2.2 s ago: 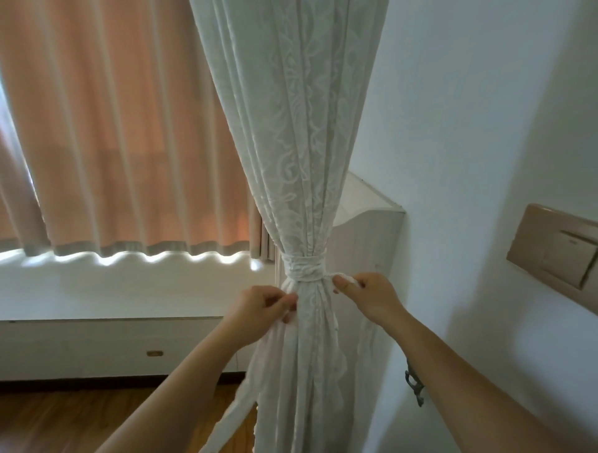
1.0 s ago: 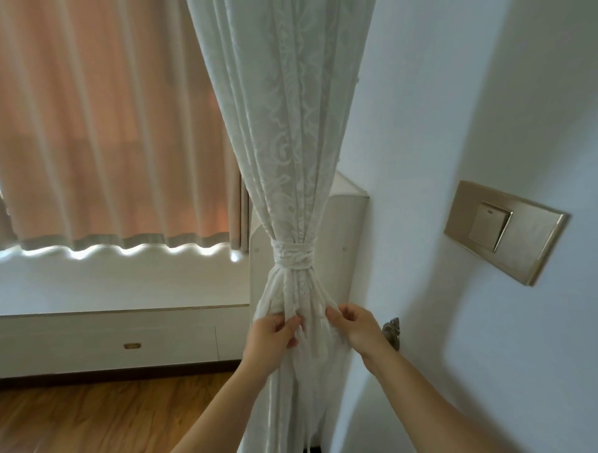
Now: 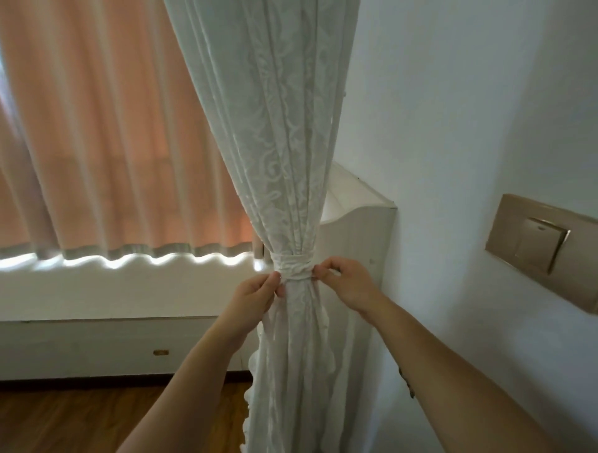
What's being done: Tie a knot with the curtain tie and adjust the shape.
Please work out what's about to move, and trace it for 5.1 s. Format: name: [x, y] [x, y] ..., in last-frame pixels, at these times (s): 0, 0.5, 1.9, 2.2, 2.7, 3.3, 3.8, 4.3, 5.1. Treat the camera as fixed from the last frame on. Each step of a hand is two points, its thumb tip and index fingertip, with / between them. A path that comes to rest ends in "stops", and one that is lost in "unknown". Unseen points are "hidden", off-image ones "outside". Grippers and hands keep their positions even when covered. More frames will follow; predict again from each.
white lace curtain: [283, 182] [292, 188] [267, 197] [263, 195] [268, 196] [265, 188] [279, 192] [274, 195] [273, 194]
white fabric curtain tie: [296, 274] [305, 277] [290, 316] [290, 320] [298, 323] [303, 327] [291, 329] [290, 337] [289, 341]
left hand: [275, 271]/[278, 296] [319, 309]/[333, 331] [345, 358]/[349, 356] [332, 352]/[335, 333] [345, 375]/[343, 352] [302, 345]/[310, 355] [314, 363]/[319, 380] [322, 365]/[318, 382] [310, 367]/[310, 373]
right hand: [312, 266]/[314, 279] [327, 289]/[327, 302] [338, 369]/[332, 345] [348, 356]/[345, 339] [341, 356]/[336, 351] [375, 377]/[398, 376] [314, 364]/[302, 356] [337, 360]/[325, 350] [346, 354]/[338, 358]

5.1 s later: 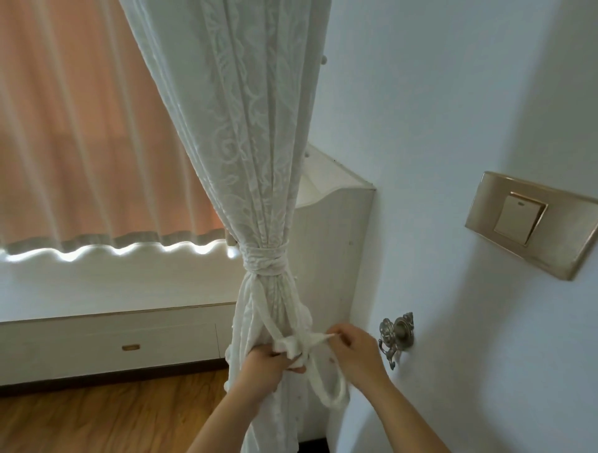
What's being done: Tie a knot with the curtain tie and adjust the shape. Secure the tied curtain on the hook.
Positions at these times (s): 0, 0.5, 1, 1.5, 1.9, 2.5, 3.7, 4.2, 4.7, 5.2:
white lace curtain: [252, 177] [250, 177] [269, 184] [265, 186] [257, 176] [253, 172] [256, 179] [249, 174] [249, 176] [243, 177]
white fabric curtain tie: [275, 327] [270, 320] [294, 321] [295, 310] [293, 307] [293, 304] [289, 319] [288, 318] [286, 311] [291, 330]
left hand: [297, 351]/[296, 357] [301, 338]/[304, 351] [312, 388]/[301, 391] [329, 348]/[338, 334] [296, 318]/[307, 303] [291, 313]/[299, 340] [299, 318]/[313, 349] [303, 321]/[312, 351] [298, 311]/[312, 316] [312, 348]/[312, 326]
right hand: [331, 336]/[324, 340] [297, 354]/[299, 343] [315, 332]/[332, 348] [316, 346]/[309, 350] [318, 346]/[313, 360] [328, 318]/[315, 308] [314, 320]/[310, 308] [329, 305]/[328, 314] [302, 341]/[301, 335] [306, 347]/[303, 316]

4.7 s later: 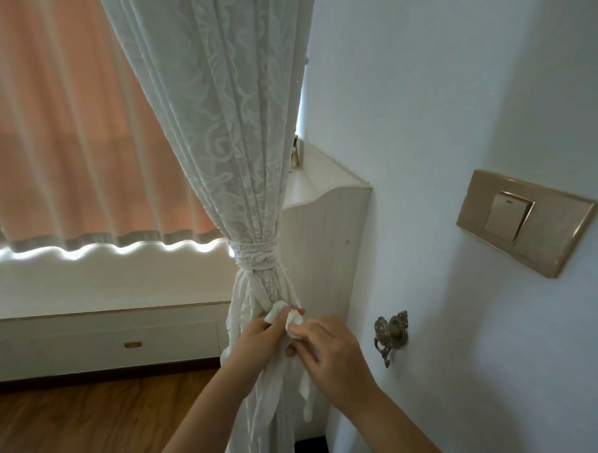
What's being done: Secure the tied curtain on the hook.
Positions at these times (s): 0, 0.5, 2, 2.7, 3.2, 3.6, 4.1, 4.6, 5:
white fabric curtain tie: [278, 308] [283, 327] [288, 326] [289, 316] [298, 319] [299, 319] [306, 319] [310, 316] [307, 314]
left hand: [290, 309]/[305, 313] [303, 345]/[304, 323] [299, 336]/[298, 307] [291, 366]/[299, 360] [296, 332]/[289, 341] [298, 326]/[297, 328] [301, 325]/[302, 325] [295, 318]/[295, 347] [281, 326]/[281, 342]
right hand: [293, 337]/[292, 332] [297, 344]/[295, 313] [308, 318]/[305, 328] [320, 308]/[321, 317] [338, 297]/[334, 305] [321, 295]/[320, 285] [343, 292]/[338, 296] [344, 299]/[343, 301] [342, 296]/[338, 300]

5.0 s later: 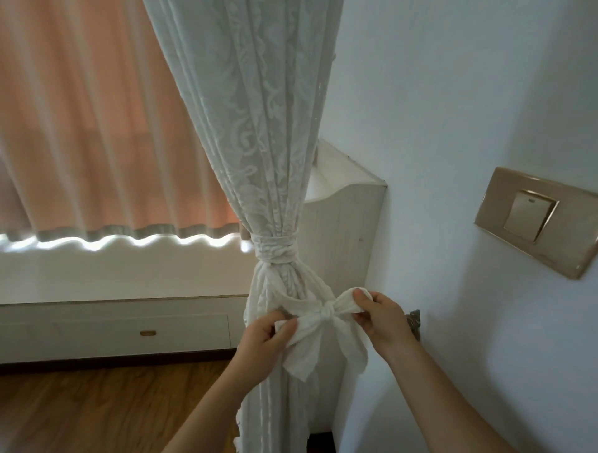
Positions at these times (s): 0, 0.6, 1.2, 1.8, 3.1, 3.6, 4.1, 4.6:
white lace curtain: [263, 168] [266, 171] [267, 172] [282, 172] [299, 165] [355, 175] [332, 175] [336, 173]
white fabric curtain tie: [320, 308] [320, 320] [327, 306] [323, 312] [339, 315] [382, 309] [373, 305] [381, 307]
left hand: [294, 319]/[293, 334] [323, 336]/[305, 359] [318, 331]/[315, 323] [330, 324]/[332, 319] [339, 314]/[339, 315] [385, 325]/[382, 336] [379, 318]/[377, 329] [370, 284]/[379, 295]
right hand: [355, 292]/[351, 296] [352, 287]/[345, 307] [362, 285]/[353, 298] [329, 319]/[324, 317] [348, 331]/[349, 334] [388, 329]/[399, 317] [381, 322]/[392, 335] [397, 317]/[398, 326]

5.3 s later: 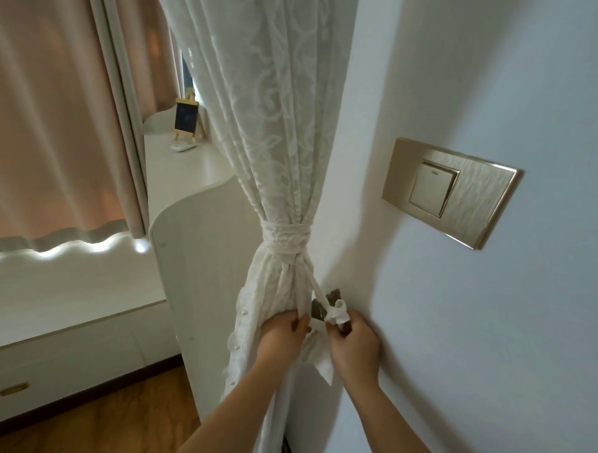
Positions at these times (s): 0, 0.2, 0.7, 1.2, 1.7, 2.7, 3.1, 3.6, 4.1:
white lace curtain: [278, 154] [290, 157] [288, 153] [280, 141] [262, 145] [258, 149] [259, 148] [259, 143] [257, 139]
white fabric curtain tie: [318, 294] [322, 299] [319, 299] [315, 290] [300, 277] [301, 274] [296, 273] [306, 279] [311, 279]
left hand: [306, 311]/[309, 321] [310, 314]/[305, 324] [305, 308]/[296, 312] [313, 291]/[309, 295] [310, 302]/[318, 296] [318, 279]/[318, 286] [321, 285]/[313, 306] [319, 306]/[316, 316] [332, 314]/[321, 286]
right hand: [331, 318]/[334, 325] [333, 324]/[334, 325] [330, 322]/[325, 320] [325, 312]/[326, 325] [325, 292]/[327, 280] [325, 339]/[327, 328] [327, 299]/[322, 293] [332, 350]/[331, 311] [344, 373]/[348, 356]

